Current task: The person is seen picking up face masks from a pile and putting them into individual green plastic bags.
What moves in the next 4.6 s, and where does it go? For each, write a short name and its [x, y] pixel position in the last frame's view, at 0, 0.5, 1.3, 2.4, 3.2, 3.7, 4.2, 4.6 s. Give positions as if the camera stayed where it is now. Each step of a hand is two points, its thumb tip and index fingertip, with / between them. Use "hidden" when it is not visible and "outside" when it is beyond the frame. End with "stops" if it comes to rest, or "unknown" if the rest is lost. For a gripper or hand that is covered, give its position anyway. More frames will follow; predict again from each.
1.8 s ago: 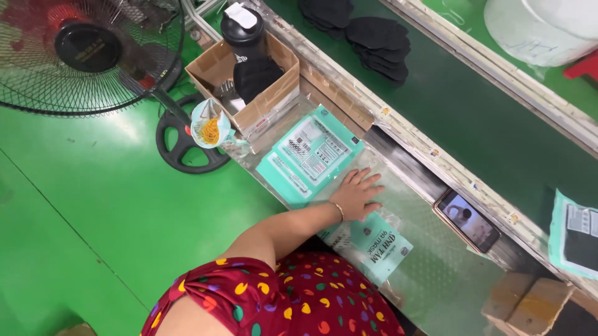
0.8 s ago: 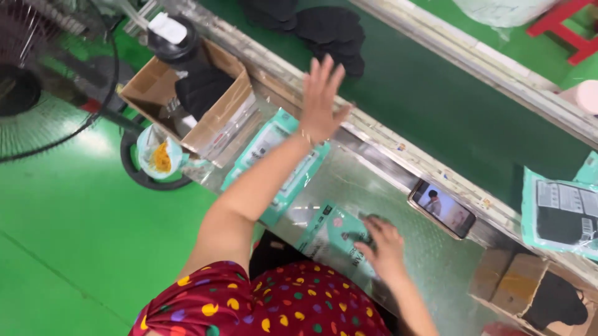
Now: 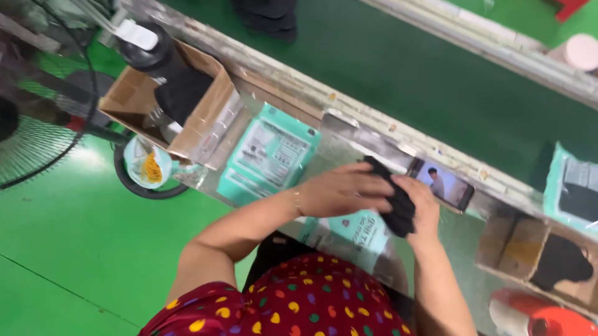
stack of black face masks: [392, 196] [352, 208] [375, 202] [332, 210] [351, 219] [358, 211] [374, 175] [501, 128]
stack of black face masks: [266, 16] [266, 16] [266, 16] [266, 16] [266, 16] [266, 16] [266, 16] [310, 16]
green plastic mask bag: [273, 151] [273, 151] [288, 152] [339, 209] [357, 217] [365, 214] [383, 175] [496, 126]
left hand: [360, 204]/[379, 196] [342, 209]/[343, 161] [313, 161]/[313, 151] [344, 176]/[338, 179] [353, 197]/[350, 188] [347, 189]/[346, 186] [327, 135]/[324, 122] [327, 63]/[314, 13]
right hand: [388, 199]/[396, 178] [347, 218]/[358, 192] [361, 218]/[367, 200] [346, 226]/[346, 215] [359, 204]/[363, 198] [361, 204]/[372, 204] [409, 198]/[405, 197] [375, 213]/[378, 207]

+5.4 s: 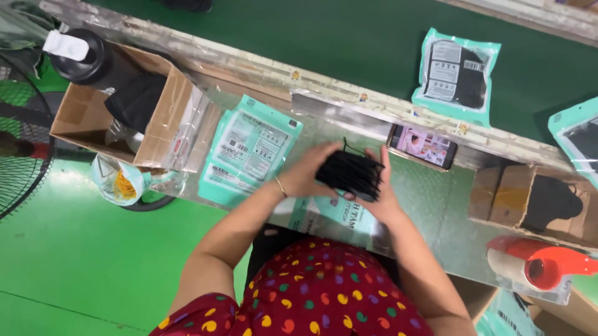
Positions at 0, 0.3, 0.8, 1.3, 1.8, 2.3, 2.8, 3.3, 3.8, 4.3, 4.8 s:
stack of black face masks: [350, 174] [340, 182] [349, 172] [361, 161] [354, 163] [315, 184] [317, 192] [445, 99] [478, 54] stops
stack of black face masks: [187, 5] [187, 5] [187, 5] [187, 5] [187, 5] [187, 5] [187, 5] [187, 5] outside [362, 183] [350, 178]
green plastic mask bag: [255, 143] [255, 143] [252, 141] [286, 144] [307, 184] [313, 184] [319, 189] [439, 101] [482, 50] stops
left hand: [333, 196]/[340, 143] [327, 180]/[334, 148] [274, 122]/[270, 110] [311, 166]/[320, 161] [316, 147]/[312, 147] [327, 152]/[325, 152] [331, 169]/[327, 163] [283, 63]/[263, 29] [289, 30]/[285, 13] [336, 193]/[338, 144] [333, 184]/[337, 150]
right hand: [346, 196]/[376, 150] [342, 195]/[353, 160] [350, 187]/[347, 174] [352, 182]/[354, 167] [358, 175]/[352, 165] [339, 198]/[337, 186] [342, 178]/[342, 173] [396, 162]/[389, 156] [352, 182]/[354, 176] [360, 184]/[369, 158] [347, 193]/[361, 157]

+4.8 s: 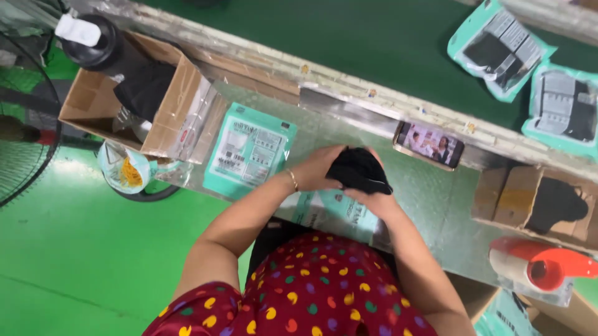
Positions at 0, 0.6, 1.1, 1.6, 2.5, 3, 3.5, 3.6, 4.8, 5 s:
stack of black face masks: [359, 171] [357, 163] [359, 159] [354, 159] [324, 198] [385, 138] [522, 71] stops
stack of black face masks: outside outside outside outside outside outside outside outside [336, 27] [370, 172]
green plastic mask bag: [251, 147] [250, 146] [278, 141] [314, 177] [327, 194] [397, 139] [525, 67] stops
green plastic mask bag: hidden hidden [311, 115] [315, 125] [315, 125] [309, 134] [289, 131] [253, 136] [269, 131] [269, 131]
left hand: [338, 178]/[345, 144] [270, 121]/[263, 111] [310, 152]/[311, 147] [324, 158]/[321, 145] [339, 179]/[337, 172] [312, 120]/[310, 107] [260, 123]/[257, 108] [226, 133]/[219, 120] [311, 59]/[322, 42] [332, 168]/[356, 145]
right hand: [353, 188]/[368, 152] [358, 178]/[358, 159] [345, 177]/[346, 166] [347, 178]/[347, 165] [345, 181]/[344, 175] [408, 163]/[403, 161] [374, 168]/[376, 165] [372, 169]/[375, 166] [374, 169]/[390, 154] [368, 170]/[382, 149]

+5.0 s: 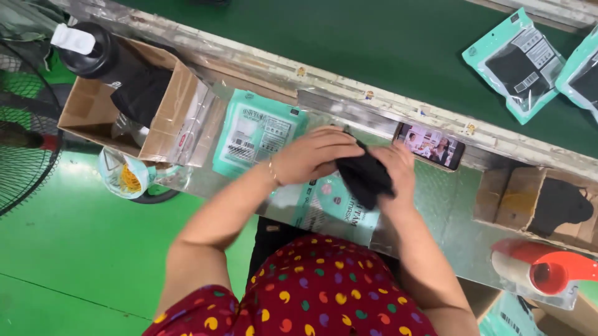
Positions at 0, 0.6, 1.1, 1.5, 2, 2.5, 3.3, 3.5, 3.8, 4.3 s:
stack of black face masks: [363, 175] [350, 187] [358, 181] [353, 178] [372, 165] [330, 188] [331, 204] [327, 202] [320, 192] [544, 72]
green plastic mask bag: [262, 133] [262, 133] [267, 134] [273, 140] [304, 151] [314, 186] [330, 199] [328, 197] [325, 190] [547, 66]
left hand: [330, 169]/[353, 145] [327, 177]/[339, 146] [279, 107]/[278, 93] [286, 128]/[289, 124] [332, 178]/[338, 166] [337, 157]/[332, 158] [340, 177]/[337, 170] [337, 175]/[334, 163] [325, 164]/[321, 158] [311, 43]/outside
right hand: [367, 170]/[380, 148] [353, 182]/[355, 157] [360, 180]/[360, 163] [355, 180]/[358, 171] [344, 179]/[348, 165] [340, 191]/[335, 180] [344, 182]/[345, 175] [345, 186]/[350, 179] [352, 185]/[357, 180] [359, 175]/[362, 165]

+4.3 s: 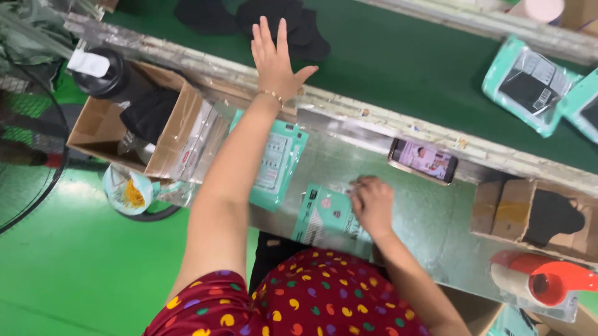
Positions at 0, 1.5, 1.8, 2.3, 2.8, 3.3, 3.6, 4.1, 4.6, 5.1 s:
stack of black face masks: [288, 30] [348, 190] [348, 208] [367, 191] [376, 181] [356, 180] [323, 218] [326, 216] [323, 212] [334, 186]
green plastic mask bag: [275, 161] [275, 161] [275, 161] [270, 156] [306, 171] [319, 200] [321, 212] [330, 213] [327, 209] [342, 188]
left hand: [312, 70]/[282, 25] [334, 191]/[338, 149] [326, 194]/[348, 177] [274, 133]/[267, 126] [325, 196]/[334, 191] [327, 166]/[322, 164] [341, 179]/[336, 176] [343, 194]/[342, 187] [339, 192]/[334, 185] [322, 165]/[319, 152]
right hand: [357, 193]/[360, 184] [335, 218]/[337, 191] [344, 205]/[353, 182] [355, 197]/[360, 181] [361, 189]/[367, 176] [355, 199]/[354, 185] [337, 226]/[332, 219] [347, 196]/[347, 190] [347, 198]/[355, 194] [379, 190]/[380, 189]

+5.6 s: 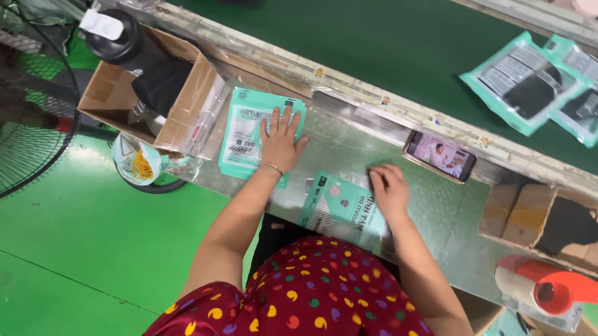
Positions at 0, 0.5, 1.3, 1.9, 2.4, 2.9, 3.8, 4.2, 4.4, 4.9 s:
stack of black face masks: hidden outside [371, 157] [354, 183] [351, 197] [367, 183] [364, 177] [338, 193] [336, 205] [335, 210]
green plastic mask bag: [262, 133] [262, 133] [262, 133] [262, 133] [262, 133] [264, 146] [353, 196] [340, 197] [343, 199] [359, 209]
left hand: [307, 140]/[297, 114] [310, 91]/[286, 52] [337, 171]/[365, 158] [332, 188]/[339, 140] [332, 184]/[343, 158] [269, 115]/[262, 111] [326, 161]/[323, 157] [338, 169]/[338, 172] [346, 171]/[345, 168] [352, 188]/[350, 181]
right hand: [373, 174]/[374, 170] [364, 175]/[365, 172] [374, 176]/[388, 159] [353, 193]/[363, 166] [349, 194]/[357, 169] [361, 189]/[363, 167] [346, 194]/[347, 179] [338, 209]/[333, 196] [337, 210]/[338, 205] [355, 192]/[356, 187]

